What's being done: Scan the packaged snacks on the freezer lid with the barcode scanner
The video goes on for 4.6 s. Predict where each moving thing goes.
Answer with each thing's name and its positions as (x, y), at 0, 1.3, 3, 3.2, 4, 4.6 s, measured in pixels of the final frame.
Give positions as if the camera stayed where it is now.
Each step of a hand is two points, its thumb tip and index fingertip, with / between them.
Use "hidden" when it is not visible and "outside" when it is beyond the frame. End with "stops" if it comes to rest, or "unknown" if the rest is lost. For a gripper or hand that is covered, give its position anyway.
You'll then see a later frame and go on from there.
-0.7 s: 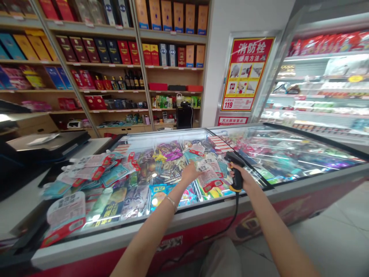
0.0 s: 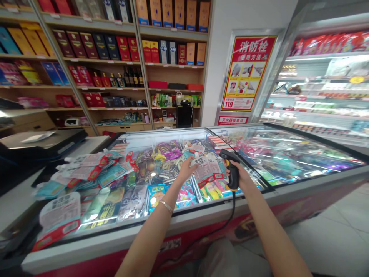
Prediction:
black and yellow barcode scanner: (232, 169) (183, 171) (147, 178) (172, 174) (236, 173) (235, 174)
red and white spouted pouch: (208, 169) (129, 155) (113, 197) stops
left hand: (199, 164)/(196, 161) (123, 149)/(120, 147) unknown
right hand: (229, 162)/(226, 161) (176, 163)/(175, 162) (143, 167)/(141, 170) (167, 163)/(164, 165) (236, 164)/(231, 165) (235, 165)/(229, 165)

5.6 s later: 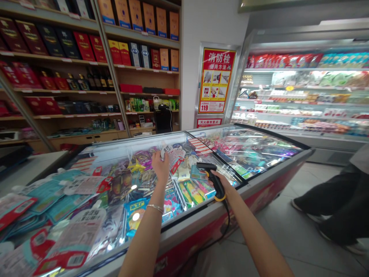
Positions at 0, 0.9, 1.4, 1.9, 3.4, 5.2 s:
black and yellow barcode scanner: (214, 180) (213, 178) (161, 177) (125, 193) hidden (205, 168)
red and white spouted pouch: (172, 158) (170, 157) (64, 178) (66, 201) (50, 214) (50, 214)
left hand: (165, 152)/(165, 153) (162, 150)/(161, 151) (54, 172)/(51, 172) (61, 194)/(58, 186) (144, 158)/(142, 150) unknown
right hand: (210, 171)/(204, 172) (210, 169)/(205, 171) (158, 167)/(152, 170) (121, 183)/(113, 192) unknown

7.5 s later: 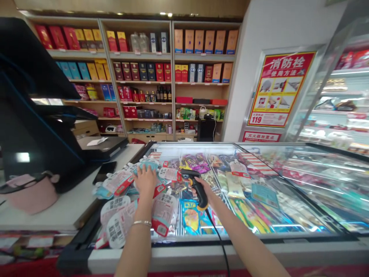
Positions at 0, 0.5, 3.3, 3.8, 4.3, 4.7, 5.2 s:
black and yellow barcode scanner: (198, 188) (198, 189) (246, 175) (235, 187) (234, 183) (203, 178) (191, 184)
red and white spouted pouch: (239, 169) (239, 169) (201, 158) (191, 159) (168, 158) (147, 157) (141, 166)
left hand: (154, 170)/(150, 166) (152, 171)/(148, 167) (201, 163)/(198, 164) (192, 164)/(190, 164) unknown
right hand: (195, 178)/(188, 180) (195, 178)/(188, 178) (245, 167)/(237, 169) (230, 177)/(226, 180) (230, 175)/(224, 177) (200, 169)/(195, 172) (188, 176)/(185, 177)

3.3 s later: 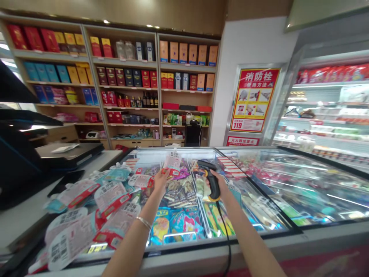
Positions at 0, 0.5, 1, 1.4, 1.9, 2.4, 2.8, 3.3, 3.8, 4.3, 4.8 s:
black and yellow barcode scanner: (212, 179) (200, 192) (200, 188) (169, 183) (158, 191) (158, 192) (166, 188) (209, 189) (234, 193) (257, 197) (256, 197)
red and white spouted pouch: (172, 163) (162, 165) (136, 164) (113, 164) (108, 173) stops
teal spouted pouch: (235, 194) (235, 194) (235, 194) (235, 194) (235, 194) (235, 194) (235, 194) (235, 194) (235, 194) (235, 194) (218, 186)
left hand: (171, 169)/(170, 170) (162, 170)/(162, 170) unknown
right hand: (210, 171)/(204, 174) (196, 182)/(193, 185) (196, 180)/(192, 182) (167, 174)/(162, 178) (156, 182)/(154, 184) (156, 183)/(154, 184) (163, 181)/(162, 180) (204, 182)/(202, 182) unknown

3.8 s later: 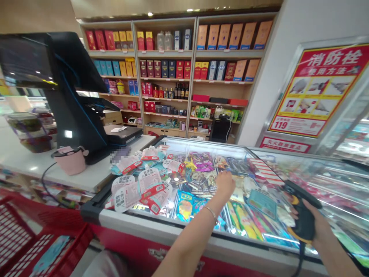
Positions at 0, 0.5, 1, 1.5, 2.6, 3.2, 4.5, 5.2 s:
black and yellow barcode scanner: (271, 199) (301, 212) (300, 211) (268, 198) hidden (199, 175) (200, 179) (200, 179)
teal spouted pouch: (262, 203) (262, 203) (249, 187) hidden (209, 159) (156, 151) (158, 155) hidden
red and white spouted pouch: (174, 165) (174, 165) (174, 165) (174, 165) (174, 165) (174, 165) (178, 165) (171, 158)
left hand: (231, 179)/(230, 174) (262, 194)/(246, 188) (243, 181)/(244, 181) unknown

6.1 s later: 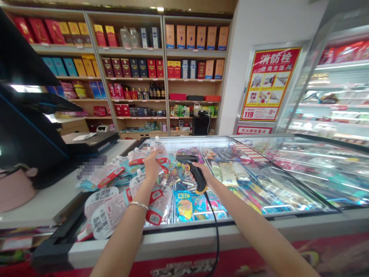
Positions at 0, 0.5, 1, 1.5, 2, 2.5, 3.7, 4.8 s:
black and yellow barcode scanner: (196, 173) (253, 176) (295, 182) (294, 182) (243, 175) (196, 167) (197, 175) (261, 168)
red and white spouted pouch: (161, 156) (198, 165) (248, 174) (259, 179) (259, 182) (259, 182) (259, 182) hidden
teal spouted pouch: (171, 162) (171, 162) (171, 162) (171, 162) (171, 162) (171, 162) hidden (198, 159)
left hand: (157, 160)/(164, 152) (194, 169)/(198, 161) (243, 179)/(245, 169) (256, 184)/(254, 176) (209, 161)/(207, 150) (162, 161)/(157, 157) unknown
right hand: (192, 162)/(188, 168) (251, 167)/(243, 167) (297, 174)/(291, 173) (295, 174)/(289, 174) unknown

